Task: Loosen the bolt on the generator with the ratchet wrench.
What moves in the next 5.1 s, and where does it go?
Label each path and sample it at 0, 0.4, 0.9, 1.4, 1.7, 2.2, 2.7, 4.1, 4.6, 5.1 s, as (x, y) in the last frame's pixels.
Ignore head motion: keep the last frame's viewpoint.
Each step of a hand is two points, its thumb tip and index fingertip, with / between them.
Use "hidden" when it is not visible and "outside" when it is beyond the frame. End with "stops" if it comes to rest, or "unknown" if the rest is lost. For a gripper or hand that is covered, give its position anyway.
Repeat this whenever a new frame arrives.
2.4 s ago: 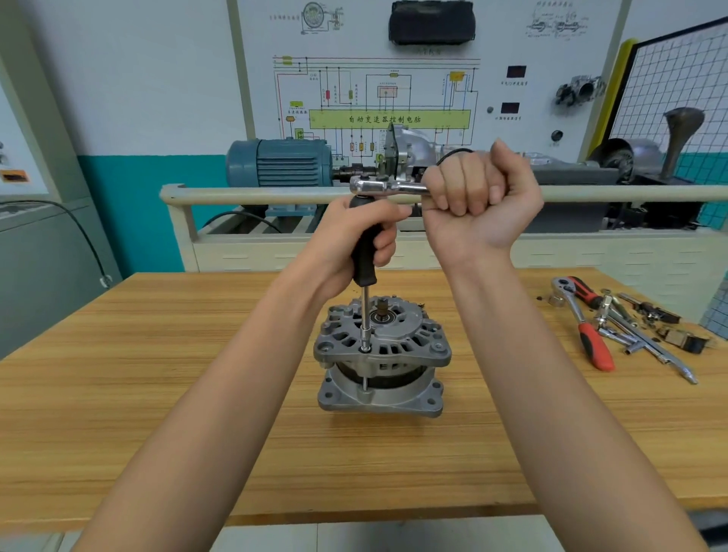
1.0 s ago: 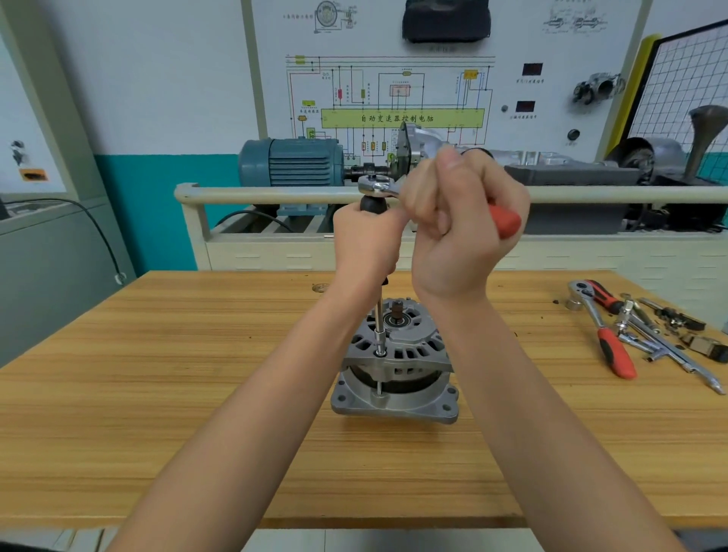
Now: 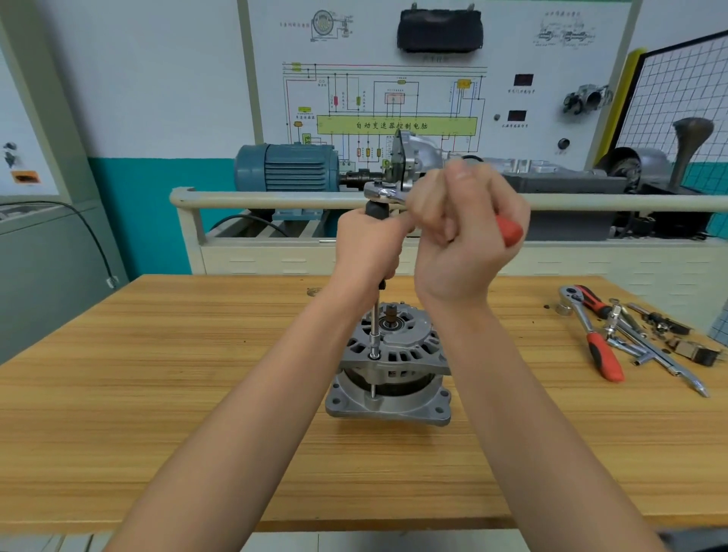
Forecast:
left hand: (405, 230)/(385, 229) (422, 239)/(390, 248) (407, 238)/(386, 236) (406, 234)/(386, 244) (400, 231)/(383, 235) (406, 224)/(381, 232) (406, 226)/(385, 231) (399, 229)/(379, 239) (417, 238)/(394, 245) (415, 230)/(389, 232)
right hand: (434, 163)/(454, 229) (501, 160)/(512, 214) (445, 159)/(461, 221) (490, 157)/(508, 215) (429, 156)/(445, 218) (479, 150)/(495, 211) (470, 147)/(491, 211) (455, 152)/(481, 214) (485, 154)/(499, 210) (463, 162)/(471, 215)

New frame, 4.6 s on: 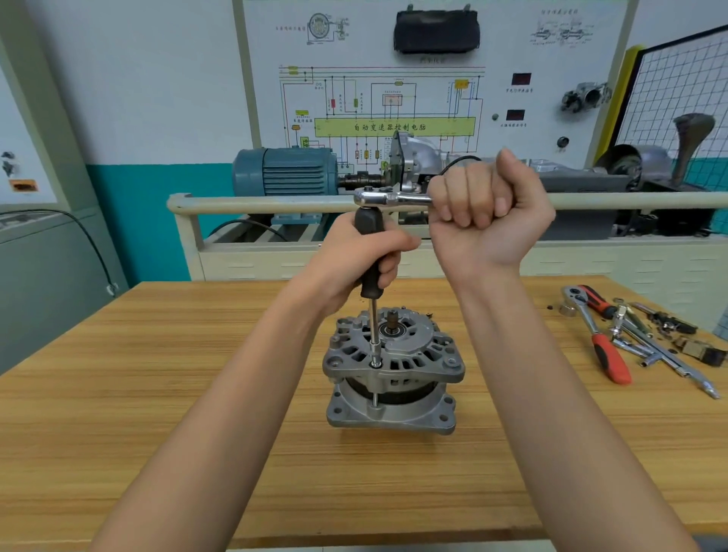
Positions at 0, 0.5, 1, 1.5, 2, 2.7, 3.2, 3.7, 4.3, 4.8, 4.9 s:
red-handled ratchet wrench with black socket extension: (369, 216) (385, 212) (373, 212) (372, 214) (378, 215) (370, 216) (370, 212) (368, 223) (354, 216) (358, 216) (361, 215)
left hand: (417, 242)/(393, 251) (415, 234)/(389, 237) (419, 228)/(394, 245) (395, 231)/(384, 243) (427, 233)/(389, 253) (414, 240)/(384, 247) (402, 231)/(384, 243) (418, 248)/(386, 263) (397, 236)/(373, 248) (401, 236)/(363, 251) (399, 236)/(369, 247)
right hand: (487, 156)/(503, 214) (464, 165)/(473, 220) (488, 157)/(505, 213) (431, 163)/(449, 203) (495, 159)/(510, 211) (472, 154)/(504, 222) (442, 160)/(462, 219) (492, 156)/(507, 215) (433, 156)/(446, 220) (456, 152)/(482, 218) (432, 158)/(461, 224)

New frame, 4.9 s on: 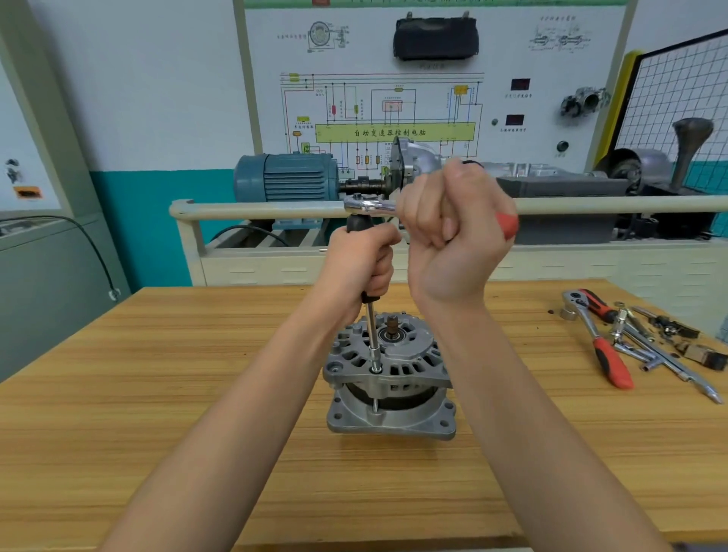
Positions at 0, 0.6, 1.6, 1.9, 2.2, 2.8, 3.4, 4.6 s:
red-handled ratchet wrench with black socket extension: (359, 222) (370, 225) (369, 225) (363, 224) (365, 228) (363, 225) (389, 220) (376, 221)
left hand: (398, 242)/(368, 253) (420, 255)/(375, 265) (412, 256)/(378, 264) (411, 253)/(378, 261) (418, 252)/(368, 268) (410, 252)/(375, 260) (418, 244)/(395, 243) (420, 243)/(386, 256)
right hand: (429, 166)/(457, 231) (487, 166)/(503, 223) (446, 169)/(473, 240) (455, 163)/(481, 233) (489, 163)/(506, 225) (460, 165)/(496, 228) (450, 177)/(483, 232) (489, 168)/(508, 218)

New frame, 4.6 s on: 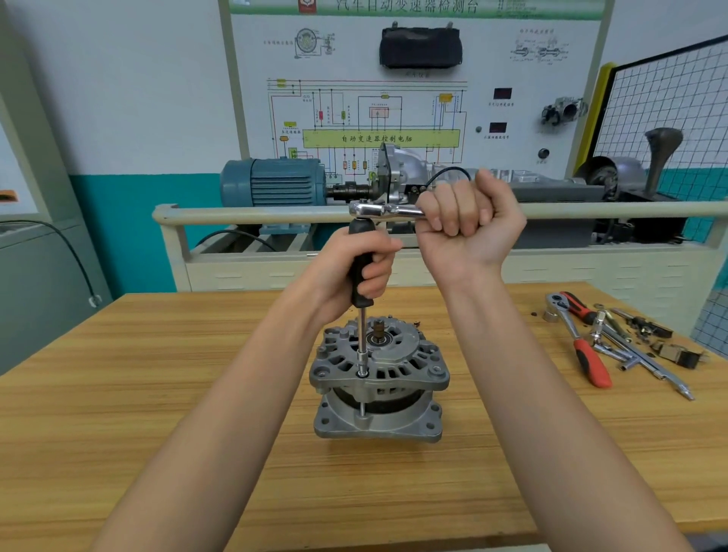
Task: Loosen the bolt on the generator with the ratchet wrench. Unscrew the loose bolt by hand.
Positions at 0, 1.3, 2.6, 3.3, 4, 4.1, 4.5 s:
red-handled ratchet wrench with black socket extension: (362, 226) (357, 225) (359, 228) (355, 222) (294, 293) (299, 301) (317, 302)
left hand: (405, 248)/(371, 261) (385, 244)/(366, 250) (408, 253)/(365, 270) (385, 237)/(365, 246) (333, 304)/(310, 311) (335, 310)/(315, 317) (350, 313)/(334, 320)
right hand: (470, 176)/(489, 224) (413, 173)/(427, 208) (466, 170)/(487, 221) (413, 175)/(428, 216) (356, 360)/(360, 356) (354, 368)/(357, 360) (352, 363)/(355, 361)

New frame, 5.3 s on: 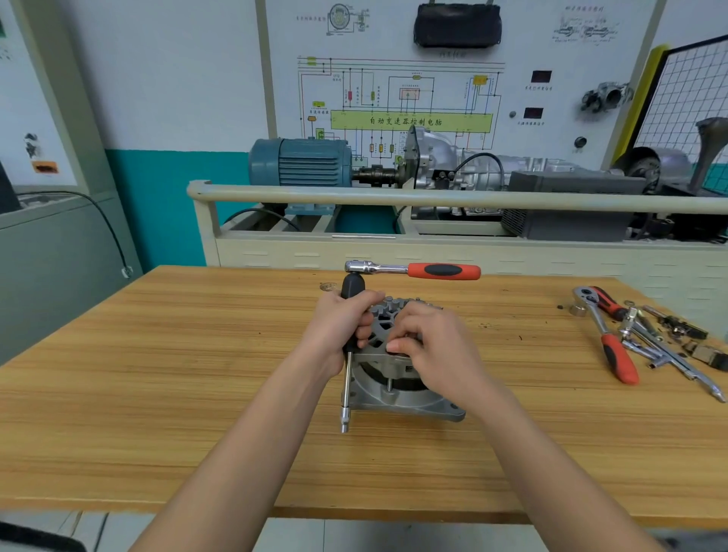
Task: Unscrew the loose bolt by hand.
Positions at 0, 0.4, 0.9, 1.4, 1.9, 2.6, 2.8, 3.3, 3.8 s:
red-handled ratchet wrench with black socket extension: (354, 282) (352, 277) (402, 205) (398, 200) (407, 203) (410, 208) (395, 210) (410, 209) (402, 205)
left hand: (386, 294)/(372, 300) (384, 290)/(368, 295) (432, 199)/(416, 226) (425, 202)/(410, 223) (434, 210)/(412, 233) (430, 205)/(437, 231) (404, 199)/(417, 227) (444, 238)/(417, 247) (427, 222)/(411, 228)
right hand: (382, 339)/(381, 340) (387, 325)/(383, 317) (465, 194)/(465, 188) (467, 185)/(465, 176) (461, 194)/(471, 185) (403, 200)/(402, 232) (384, 195)/(391, 229) (518, 149)/(524, 185) (464, 159)/(461, 202)

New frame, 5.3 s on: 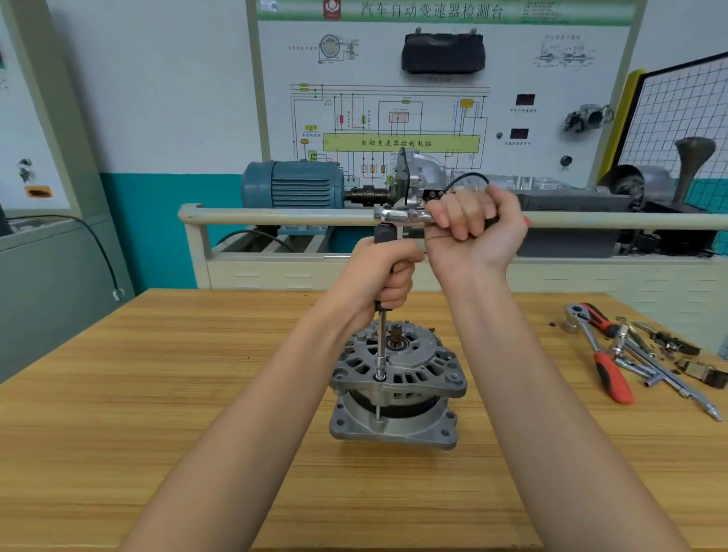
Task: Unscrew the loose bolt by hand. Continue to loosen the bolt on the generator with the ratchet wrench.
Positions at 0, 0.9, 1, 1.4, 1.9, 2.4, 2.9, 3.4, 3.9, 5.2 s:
red-handled ratchet wrench with black socket extension: (386, 231) (399, 207) (392, 200) (322, 260) (327, 288) (331, 293) (337, 295) (337, 293) (348, 270) (350, 225)
long steel bolt: (379, 404) (379, 404) (379, 404) (379, 404) (377, 402) (375, 402) (374, 402) (375, 393) (428, 322) (480, 400)
left hand: (418, 259)/(391, 265) (434, 241)/(400, 249) (429, 231)/(394, 242) (358, 274)/(334, 289) (362, 303)/(338, 317) (364, 309)/(342, 321) (369, 312)/(347, 324) (369, 311)/(346, 324) (386, 281)/(363, 299) (377, 237)/(367, 254)
right hand: (474, 185)/(489, 218) (485, 160)/(501, 189) (489, 145)/(500, 175) (365, 368)/(368, 361) (369, 367)/(366, 368) (370, 365)/(369, 368) (368, 376)/(370, 368) (379, 360)/(371, 364) (443, 300)/(438, 296) (441, 337)/(424, 323)

